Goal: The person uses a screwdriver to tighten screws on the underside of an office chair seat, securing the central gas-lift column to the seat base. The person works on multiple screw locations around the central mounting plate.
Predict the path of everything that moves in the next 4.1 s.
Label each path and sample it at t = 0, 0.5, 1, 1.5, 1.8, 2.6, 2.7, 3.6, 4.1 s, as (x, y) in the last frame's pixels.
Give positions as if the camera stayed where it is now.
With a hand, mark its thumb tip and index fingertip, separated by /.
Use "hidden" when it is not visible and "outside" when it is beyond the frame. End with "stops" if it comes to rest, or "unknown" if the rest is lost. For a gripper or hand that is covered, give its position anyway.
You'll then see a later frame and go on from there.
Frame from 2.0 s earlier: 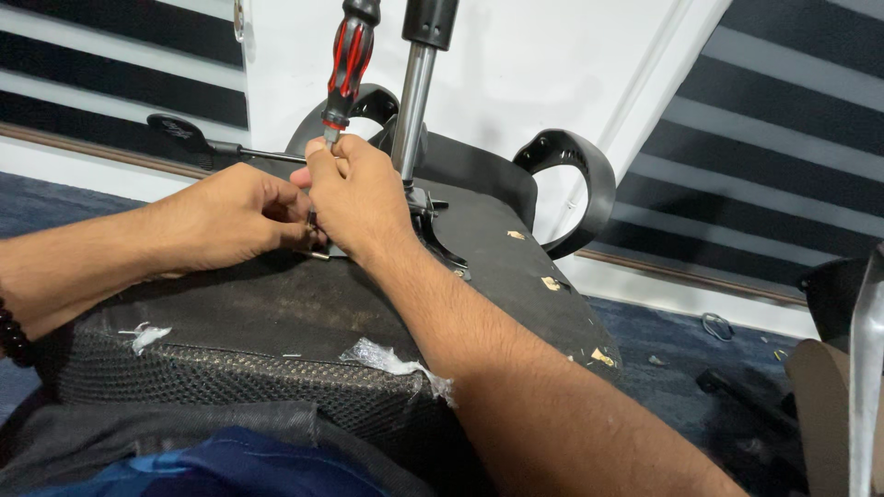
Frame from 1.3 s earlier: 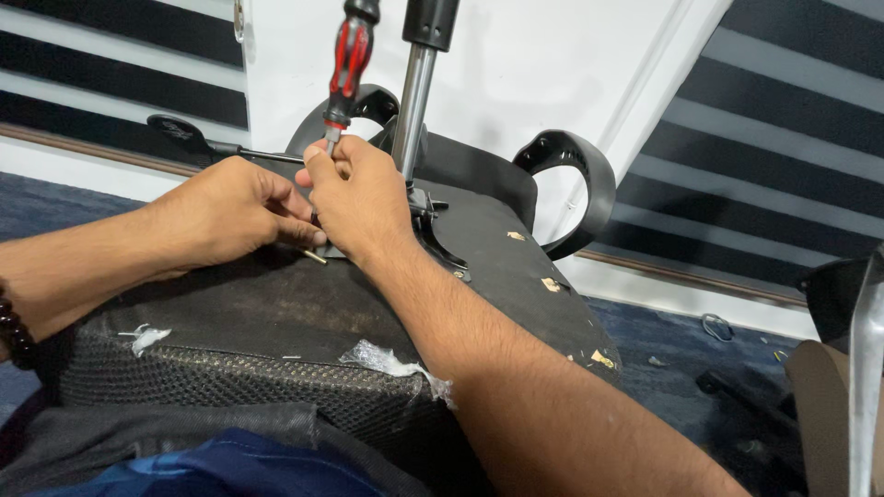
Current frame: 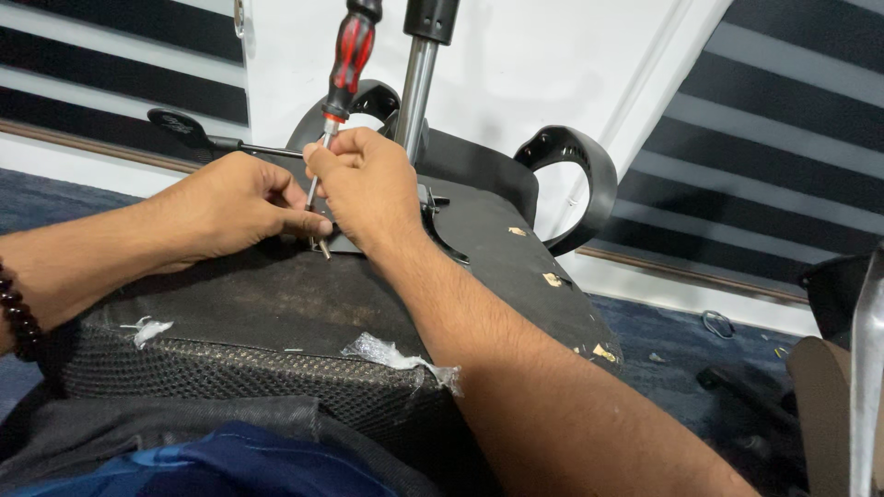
red and black screwdriver: (337, 105) (335, 103) (332, 99) (370, 82) (421, 101) (424, 115) (422, 116) (404, 123) (422, 129)
small brass-colored screw: (325, 250) (321, 253) (322, 249) (323, 248) (329, 276) hidden hidden hidden hidden
left hand: (329, 228)/(302, 240) (331, 233)/(295, 246) (315, 225)/(310, 232) (331, 216)/(323, 205) (345, 265)/(352, 256) (352, 298)/(371, 267) (347, 300)/(361, 274) (354, 296)/(355, 255) (398, 307)/(412, 255)
right hand: (309, 150)/(320, 156) (318, 143)/(313, 156) (313, 147)/(307, 162) (345, 132)/(344, 127) (399, 136)/(406, 113) (415, 127)/(405, 149) (414, 127)/(406, 151) (399, 135)/(393, 149) (396, 100)/(403, 142)

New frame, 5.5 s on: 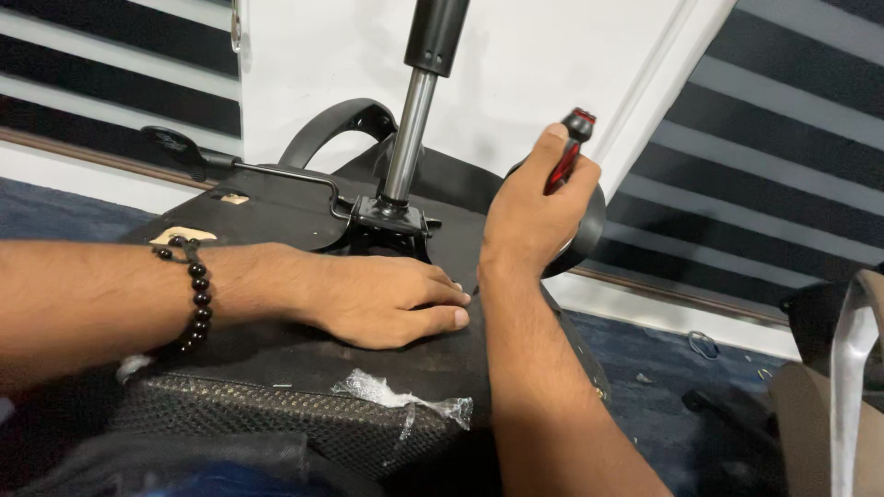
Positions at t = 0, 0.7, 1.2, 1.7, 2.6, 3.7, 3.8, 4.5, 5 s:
red and black screwdriver: (558, 175) (531, 152) (501, 145) (487, 166) (489, 125) (488, 231) (490, 227) (499, 176) (473, 250)
left hand: (463, 321)/(462, 309) (448, 309)/(450, 294) (449, 305)/(446, 292) (459, 282)/(465, 262) (463, 277)/(465, 273) (464, 270)/(471, 271) (465, 272)/(469, 273) (469, 269)/(475, 273) (473, 272)/(473, 280)
right hand: (559, 129)/(540, 160) (579, 116)/(521, 176) (540, 103)/(503, 173) (531, 93)/(495, 174) (523, 76)/(483, 139) (560, 57)/(540, 90) (562, 59)/(542, 127) (508, 46)/(522, 100) (535, 55)/(502, 82)

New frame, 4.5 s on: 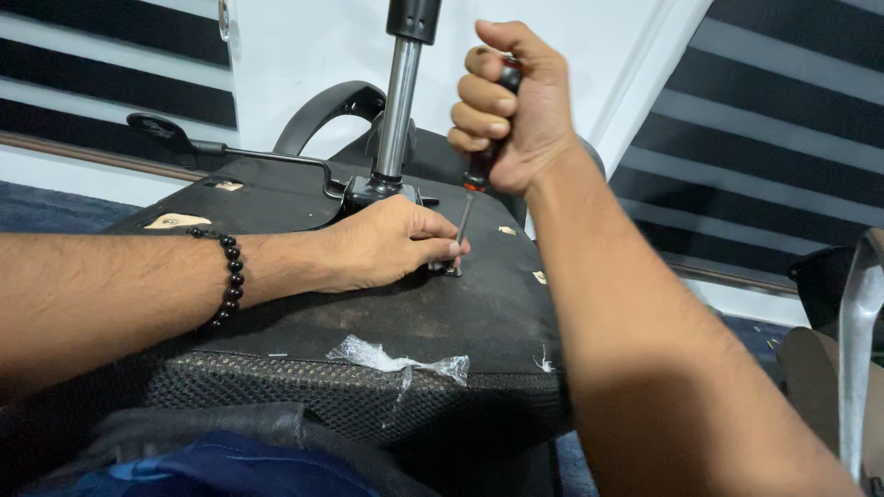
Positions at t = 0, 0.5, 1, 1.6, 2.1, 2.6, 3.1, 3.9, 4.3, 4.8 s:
red and black screwdriver: (486, 152) (463, 230) (419, 156) (517, 112) (521, 128) (497, 109) (487, 106) (484, 106) (483, 104) (500, 125)
left hand: (460, 250)/(467, 255) (464, 252)/(465, 260) (455, 255)/(460, 257) (457, 258)/(459, 249) (451, 264)/(454, 258) (449, 263)/(446, 263) (451, 257)/(454, 259) (449, 257)/(448, 261) stops
right hand: (489, 17)/(506, 73) (517, 26)/(485, 56) (363, 12)/(373, 58) (496, 60)/(507, 110) (528, 83)/(513, 115) (535, 79)/(480, 109) (521, 85)/(474, 122) (517, 84)/(467, 123) (517, 81)/(471, 124) (495, 76)/(495, 104)

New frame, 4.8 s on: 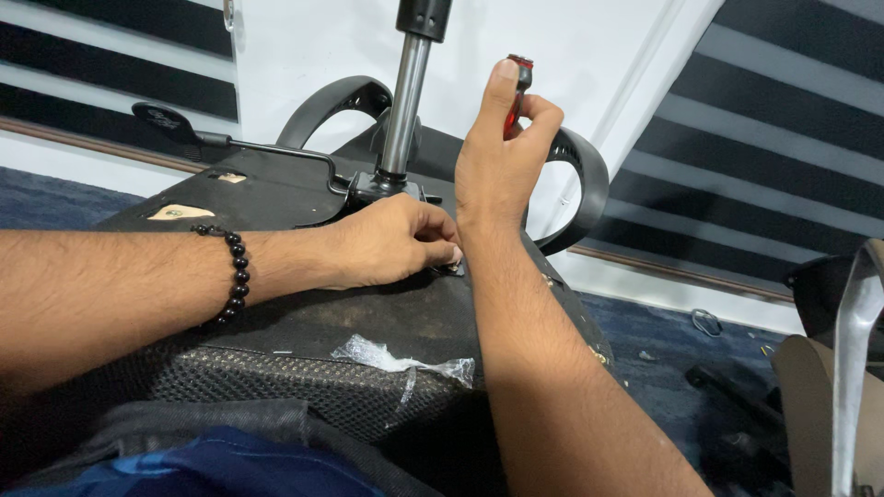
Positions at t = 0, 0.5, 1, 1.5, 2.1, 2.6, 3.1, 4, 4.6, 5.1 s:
red and black screwdriver: (511, 121) (509, 118) (501, 117) (510, 117) (515, 118) (508, 116) (508, 115) (494, 101) (487, 105) (486, 100)
right hand: (508, 71)/(505, 100) (499, 71)/(512, 95) (490, 63)/(497, 90) (505, 69)/(504, 98) (511, 70)/(507, 109) (499, 71)/(506, 102) (499, 70)/(503, 102) (526, 83)/(473, 118) (522, 70)/(478, 122) (506, 76)/(483, 113)

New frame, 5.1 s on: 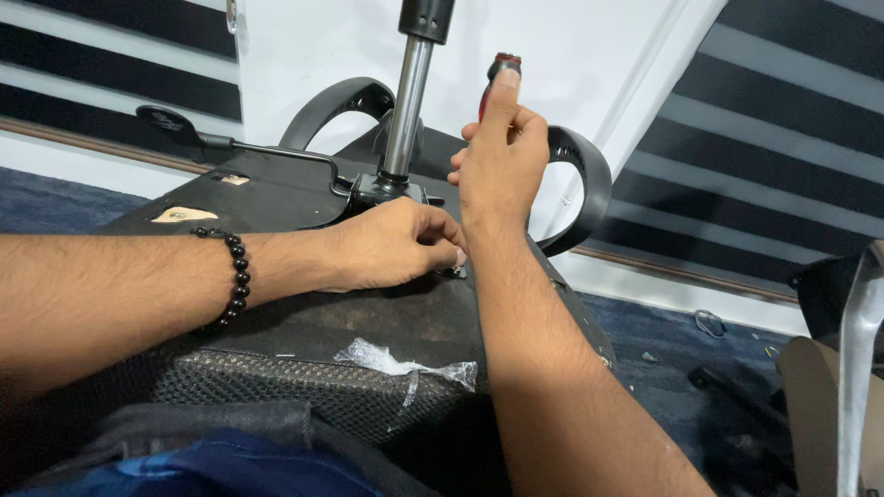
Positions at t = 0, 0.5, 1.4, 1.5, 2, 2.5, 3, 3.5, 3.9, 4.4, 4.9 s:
red and black screwdriver: (488, 102) (513, 115) (494, 109) (492, 106) (503, 107) (498, 105) (486, 95) (517, 109) (496, 106) (493, 100) (486, 95)
right hand: (508, 78)/(485, 115) (502, 83)/(501, 115) (528, 85)/(475, 121) (525, 81)/(478, 123) (534, 92)/(489, 130) (534, 79)/(479, 117) (509, 62)/(476, 106) (514, 66)/(498, 97) (535, 70)/(481, 114) (525, 73)/(475, 109) (504, 70)/(489, 101)

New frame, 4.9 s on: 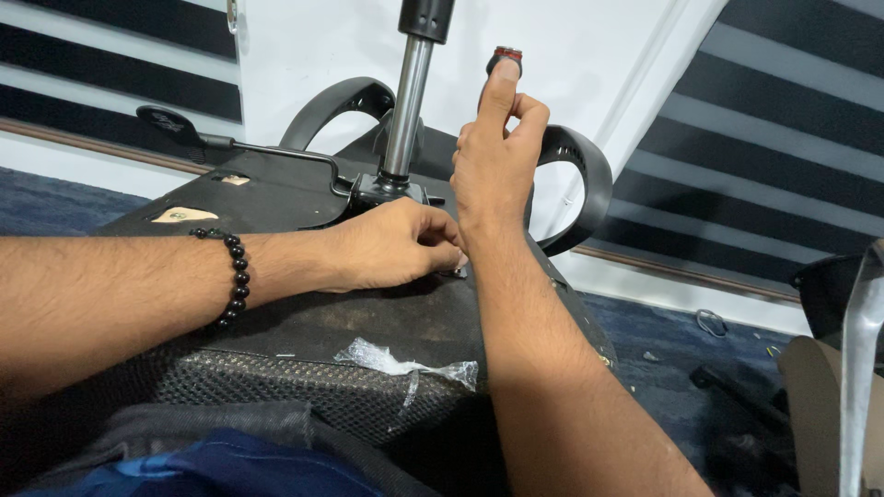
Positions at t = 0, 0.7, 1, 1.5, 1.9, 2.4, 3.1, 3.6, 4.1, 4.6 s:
red and black screwdriver: (488, 94) (517, 107) (500, 102) (479, 99) (509, 117) (509, 116) (509, 119) (510, 118) (512, 116) (496, 108)
right hand: (505, 69)/(490, 100) (512, 74)/(490, 107) (537, 78)/(476, 119) (507, 61)/(466, 113) (501, 81)/(473, 131) (506, 77)/(468, 138) (506, 81)/(471, 146) (505, 79)/(468, 141) (509, 83)/(477, 134) (521, 85)/(479, 136)

